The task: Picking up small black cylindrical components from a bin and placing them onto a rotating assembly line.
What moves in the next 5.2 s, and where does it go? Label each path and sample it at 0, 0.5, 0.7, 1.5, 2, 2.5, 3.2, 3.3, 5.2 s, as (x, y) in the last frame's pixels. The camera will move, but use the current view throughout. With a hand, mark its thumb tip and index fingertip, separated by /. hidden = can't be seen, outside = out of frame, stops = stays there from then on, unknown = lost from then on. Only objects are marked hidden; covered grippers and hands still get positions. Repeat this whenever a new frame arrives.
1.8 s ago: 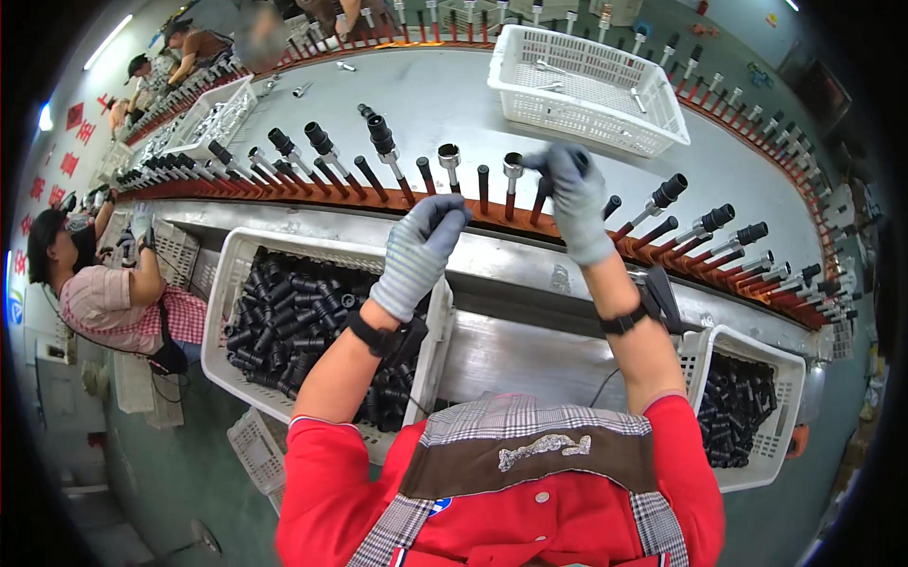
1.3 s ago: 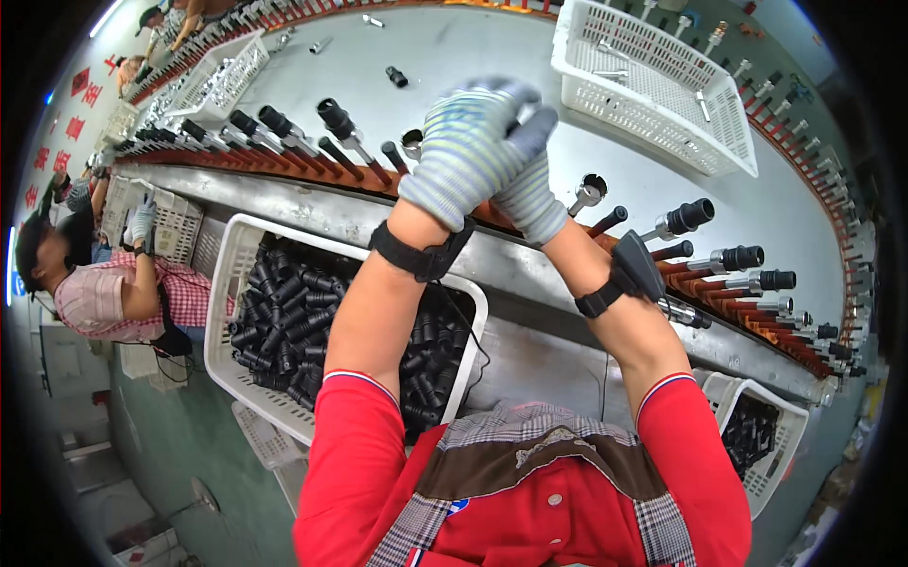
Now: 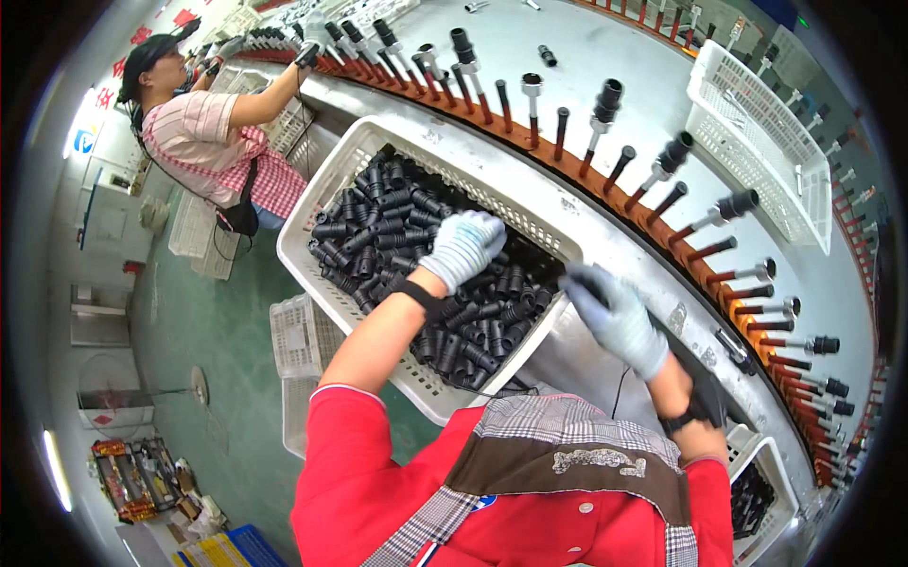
black cylindrical component: hidden hidden (583, 191) (808, 421) (806, 400) (858, 411) (858, 364) (857, 366) (781, 234)
black cylindrical component: hidden hidden hidden hidden (775, 480) (768, 518) (778, 510) (779, 508) (747, 441)
left hand: (493, 229)/(490, 224) (507, 218)/(505, 206) (598, 210)/(602, 191) (796, 436)/(799, 427) (798, 416)/(796, 410) (859, 424)/(856, 420) (860, 379)/(854, 380) (858, 381)/(852, 381) (734, 446)/(767, 432)
right hand: (573, 290)/(574, 266) (747, 419)/(749, 407) (731, 470)/(739, 469) (706, 462)/(707, 464) (779, 482)/(774, 467) (778, 510)/(768, 506) (782, 500)/(768, 501) (783, 498)/(770, 499) (759, 432)/(758, 415)

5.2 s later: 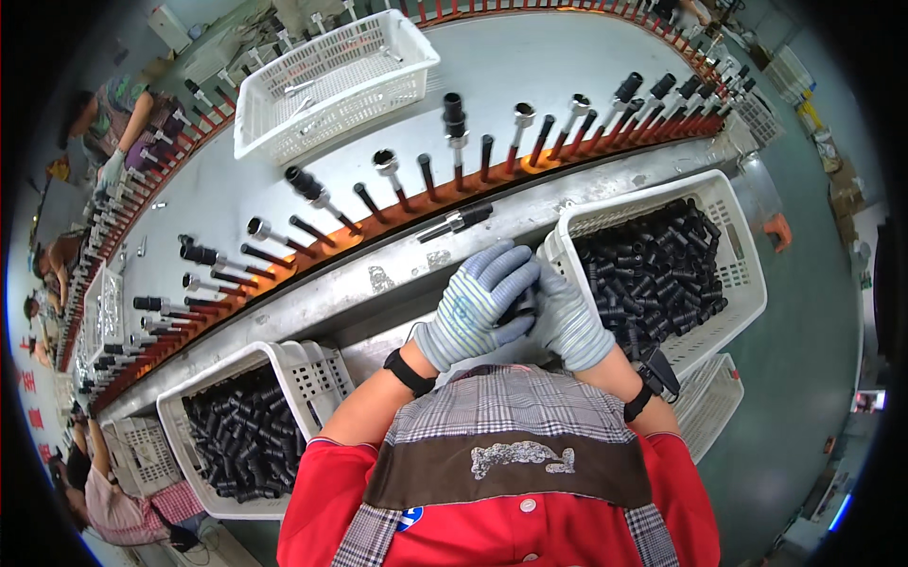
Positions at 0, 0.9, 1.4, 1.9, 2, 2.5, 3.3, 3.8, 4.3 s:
black cylindrical component: (519, 302) (478, 113) (395, 136) (317, 168) (306, 181) (306, 181) hidden hidden hidden
black cylindrical component: hidden hidden hidden hidden hidden hidden (570, 74) (470, 92) hidden
left hand: (523, 315)/(529, 267) (501, 108)/(497, 113) (405, 147)/(389, 138) (341, 170)/(317, 159) (338, 197)/(299, 187) (558, 283)/(571, 257) (553, 81)/(547, 91) (469, 107)/(466, 113) (319, 199)/(317, 186)
right hand: (532, 271)/(512, 264) (587, 183)/(567, 182) (362, 123)/(371, 133) (644, 212)/(644, 204) (652, 241)/(653, 238) (606, 269)/(610, 273) (639, 243)/(616, 243) (543, 123)/(527, 116) (289, 178)/(301, 186)

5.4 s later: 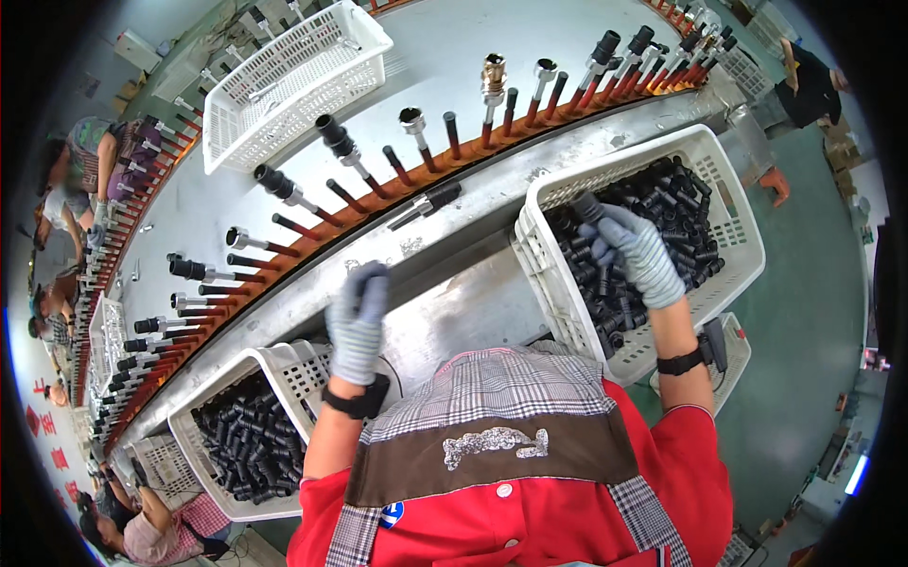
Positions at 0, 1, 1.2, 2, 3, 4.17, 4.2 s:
black cylindrical component: (587, 208) (596, 140) (611, 97) (519, 29) (377, 119) stops
black cylindrical component: hidden hidden hidden (636, 258) (572, 310) (671, 23) (668, 22)
black cylindrical component: hidden hidden hidden (668, 248) (605, 304) (661, 277) (662, 275)
left hand: (381, 282)/(382, 268) (568, 180)/(561, 172) (573, 133)/(563, 130) (476, 50)/(474, 62) (582, 319)/(603, 278) (642, 19)/(630, 20) (641, 21)/(629, 22)
right hand: (600, 221)/(588, 213) (597, 270)/(603, 248) (601, 251)/(597, 245) (643, 251)/(629, 236) (569, 310)/(568, 285) (652, 253)/(631, 250) (653, 253)/(632, 248)

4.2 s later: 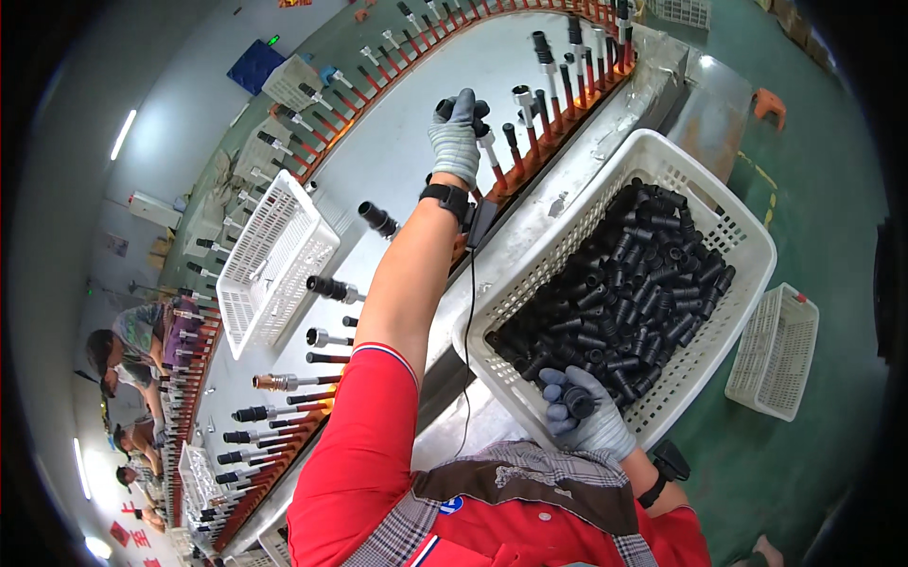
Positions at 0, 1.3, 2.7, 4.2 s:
black cylindrical component: (448, 109) (259, 401) hidden hidden
black cylindrical component: (579, 403) (313, 305) (224, 484) hidden
black cylindrical component: hidden hidden (333, 490) (285, 324)
left hand: (472, 92)/(467, 101) (359, 258)/(364, 261) (380, 473)/(334, 450) (328, 290)/(332, 293)
right hand: (579, 369)/(551, 375) (349, 321)/(344, 287) (377, 387)/(365, 395) (378, 355)/(370, 341)

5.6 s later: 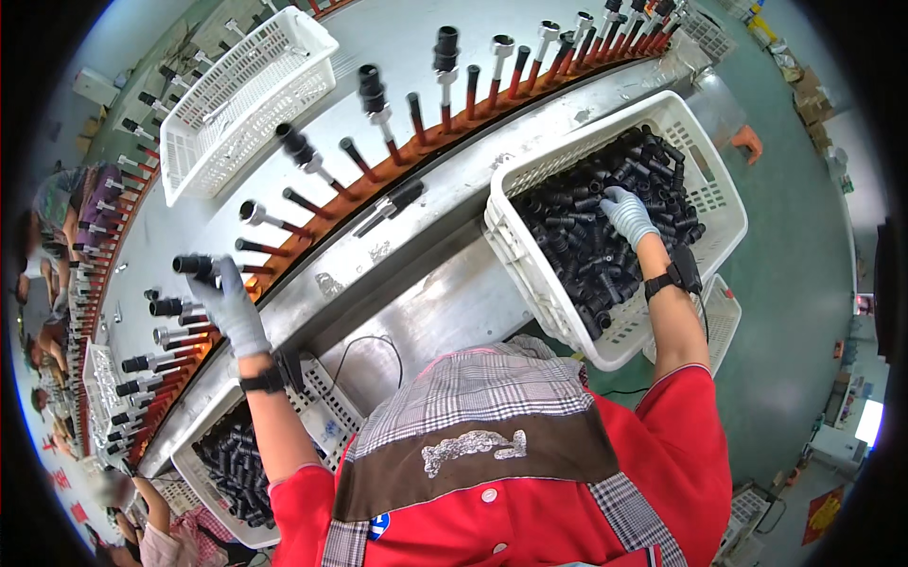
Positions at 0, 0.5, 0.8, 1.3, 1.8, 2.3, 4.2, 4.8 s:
black cylindrical component: (194, 265) (165, 305) (165, 305) hidden hidden hidden hidden hidden
black cylindrical component: hidden hidden (535, 227) (412, 276) (324, 144) (229, 209) hidden hidden
left hand: (222, 260)/(197, 260) (334, 274)/(307, 253) (484, 274)/(481, 230) (407, 298)/(393, 240) (325, 314)/(313, 281) (218, 320)/(203, 301) (323, 341)/(320, 327) (287, 369)/(281, 356)
right hand: (599, 198)/(604, 188) (552, 209)/(558, 191) (537, 253)/(532, 213) (391, 295)/(392, 266) (314, 107)/(321, 109) (206, 223)/(206, 191) (559, 214)/(564, 199) (473, 154)/(472, 147)

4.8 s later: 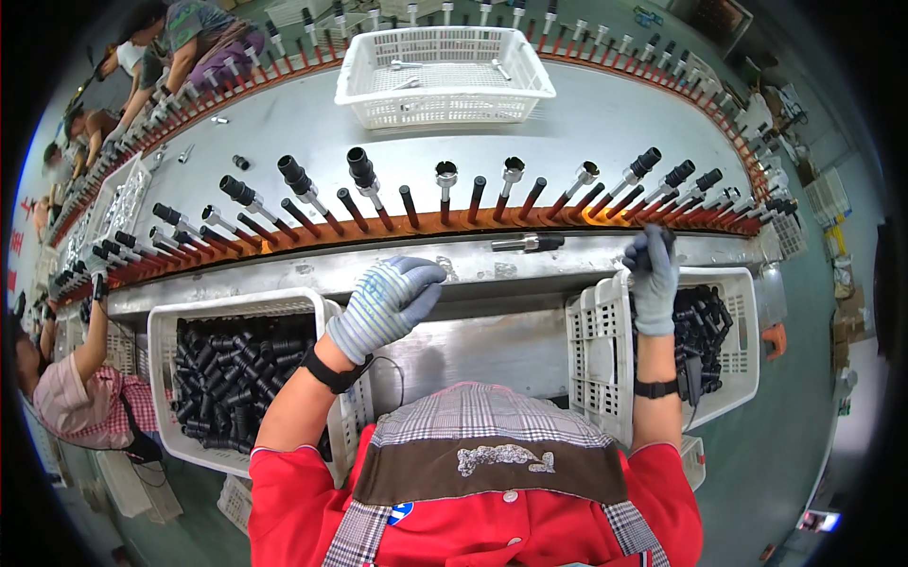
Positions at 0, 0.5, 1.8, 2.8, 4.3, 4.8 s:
black cylindrical component: (643, 251) (456, 146) (260, 174) hidden hidden hidden
black cylindrical component: hidden hidden hidden (524, 256) (351, 146) (351, 146)
left hand: (435, 289)/(437, 274) (373, 272)/(375, 258) (281, 200)/(273, 176) (513, 254)/(520, 244) (297, 165)/(278, 136) (481, 260)/(492, 236)
right hand: (652, 232)/(648, 227) (439, 143)/(443, 150) (648, 260)/(648, 257) (529, 249)/(532, 242) (421, 265)/(420, 227) (649, 324)/(660, 312)

